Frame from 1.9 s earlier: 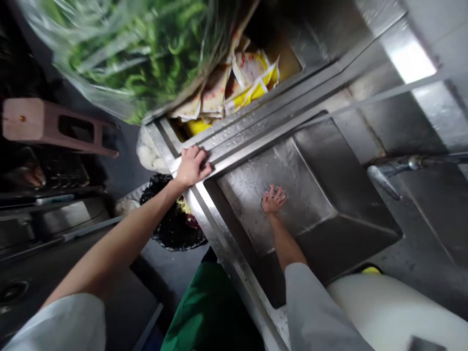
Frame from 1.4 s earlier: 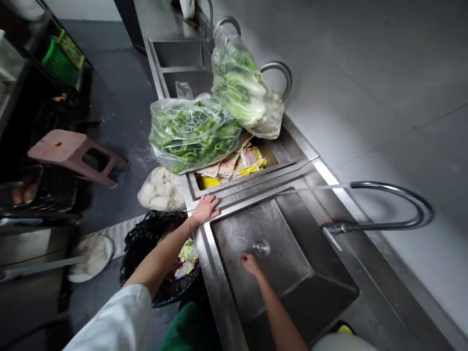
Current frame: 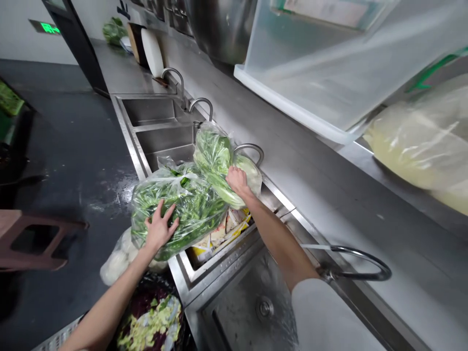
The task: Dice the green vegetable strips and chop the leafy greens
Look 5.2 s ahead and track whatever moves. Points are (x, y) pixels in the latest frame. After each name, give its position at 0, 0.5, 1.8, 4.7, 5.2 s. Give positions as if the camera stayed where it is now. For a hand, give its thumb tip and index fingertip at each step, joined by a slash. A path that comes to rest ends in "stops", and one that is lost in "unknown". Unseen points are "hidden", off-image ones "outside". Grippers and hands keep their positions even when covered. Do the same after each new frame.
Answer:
clear plastic bag of leafy greens: (223, 164) (226, 165) (238, 180) (221, 313) (218, 295)
left hand: (177, 217)/(175, 205) (196, 182)/(197, 174) unknown
right hand: (229, 175)/(232, 172) (225, 179)/(223, 178) (244, 206)/(236, 202) (248, 302)/(236, 286) (231, 285)/(230, 282)

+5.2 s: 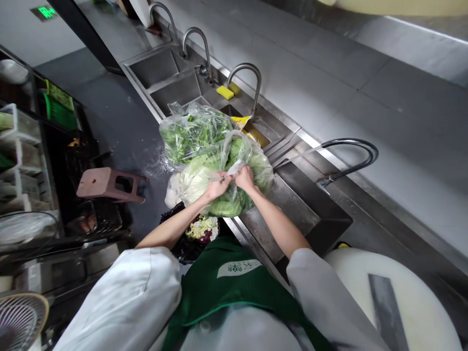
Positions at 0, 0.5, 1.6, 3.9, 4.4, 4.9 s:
left hand: (233, 175)/(226, 183) (222, 182)/(212, 193) (207, 208)/(197, 204) (185, 215)/(179, 221) stops
right hand: (233, 174)/(234, 174) (239, 164)/(240, 166) (292, 179)/(293, 175) unknown

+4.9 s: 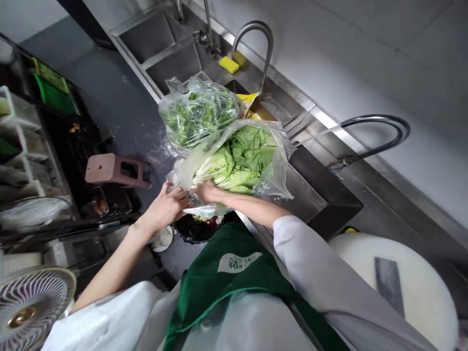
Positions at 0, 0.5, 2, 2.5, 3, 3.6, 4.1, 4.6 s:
bunch of leafy greens with white stems: (223, 171) (221, 173) (228, 148) (392, 184) (374, 281) (374, 271) (405, 296) (401, 292)
cleaver with black handle: (389, 287) (389, 287) (389, 287) (389, 287) (389, 287) (406, 322) (416, 323) (422, 318)
left hand: (190, 204)/(184, 208) (191, 207)/(187, 210) (245, 139)/(228, 82) outside (383, 310)/(424, 297) (382, 298)/(412, 281) (425, 341)/(459, 333) (372, 298)/(368, 282)
right hand: (201, 199)/(195, 195) (212, 201)/(203, 202) (214, 101)/(215, 82) unknown

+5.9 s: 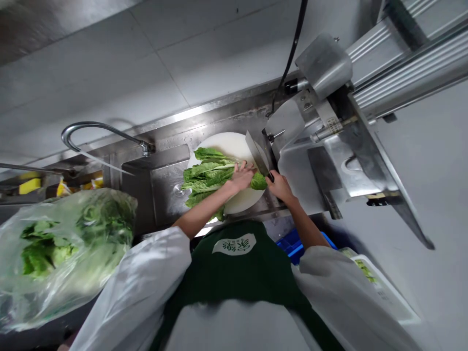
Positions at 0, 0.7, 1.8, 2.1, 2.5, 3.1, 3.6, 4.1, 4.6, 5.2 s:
bunch of leafy greens with white stems: (216, 177) (212, 180) (218, 186) (216, 191) (215, 184) (212, 183) (212, 185) (214, 186) (217, 188) (214, 182)
cleaver with black handle: (258, 156) (245, 164) (247, 168) (245, 167) (245, 163) (240, 166) (235, 160) (234, 154) (228, 172) (214, 166)
left hand: (247, 179)/(256, 173) (226, 187)/(232, 184) (233, 170)/(224, 166) (241, 202)/(232, 174) (236, 187)/(226, 160) (236, 185)/(226, 162) (235, 185)/(226, 162) (236, 180)/(226, 157) (220, 183)/(207, 163) (218, 189)/(205, 172)
right hand: (267, 178)/(267, 174) (254, 191)/(254, 190) (258, 194)/(257, 192) (256, 192)/(257, 193) (257, 189)/(258, 188) (252, 188)/(254, 189) (249, 183)/(248, 181) (247, 173)/(249, 174) (247, 196)/(250, 197) unknown

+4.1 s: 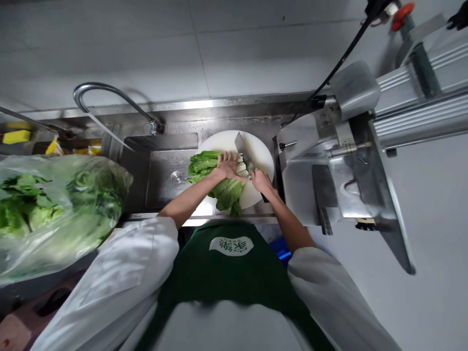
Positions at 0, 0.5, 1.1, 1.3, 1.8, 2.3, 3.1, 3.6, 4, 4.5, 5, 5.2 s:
bunch of leafy greens with white stems: (219, 177) (223, 181) (223, 178) (224, 177) (222, 175) (206, 169) (209, 171) (214, 173) (174, 169) (173, 178) stops
cleaver with black handle: (244, 152) (235, 167) (222, 159) (218, 157) (234, 180) (230, 178) (272, 172) (274, 178) (274, 179) stops
left hand: (241, 177)/(236, 153) (225, 177)/(216, 155) (221, 182)/(211, 163) (222, 181)/(210, 163) (237, 198)/(222, 175) (172, 183)/(159, 174) (212, 150)/(209, 146) (242, 177)/(231, 163) (188, 163)/(170, 153) (237, 194)/(239, 191) (205, 162)/(204, 156) (256, 162)/(253, 151)
right hand: (254, 172)/(254, 174) (251, 194)/(253, 196) unknown

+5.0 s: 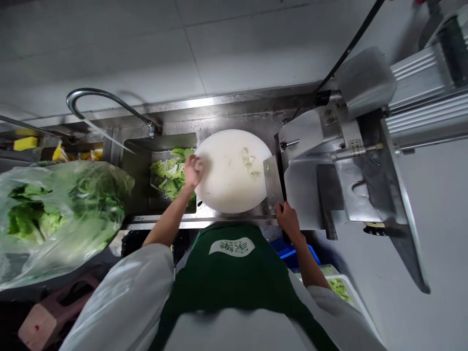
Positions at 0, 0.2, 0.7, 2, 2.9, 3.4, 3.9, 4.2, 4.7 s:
cleaver with black handle: (273, 181) (273, 184) (263, 176) (246, 169) stops
left hand: (202, 166)/(201, 159) (255, 164)/(252, 153) (225, 190)/(226, 185) (208, 188)/(210, 184) stops
right hand: (278, 205)/(278, 208) (278, 206)/(279, 209) (271, 203)/(273, 201) outside unknown

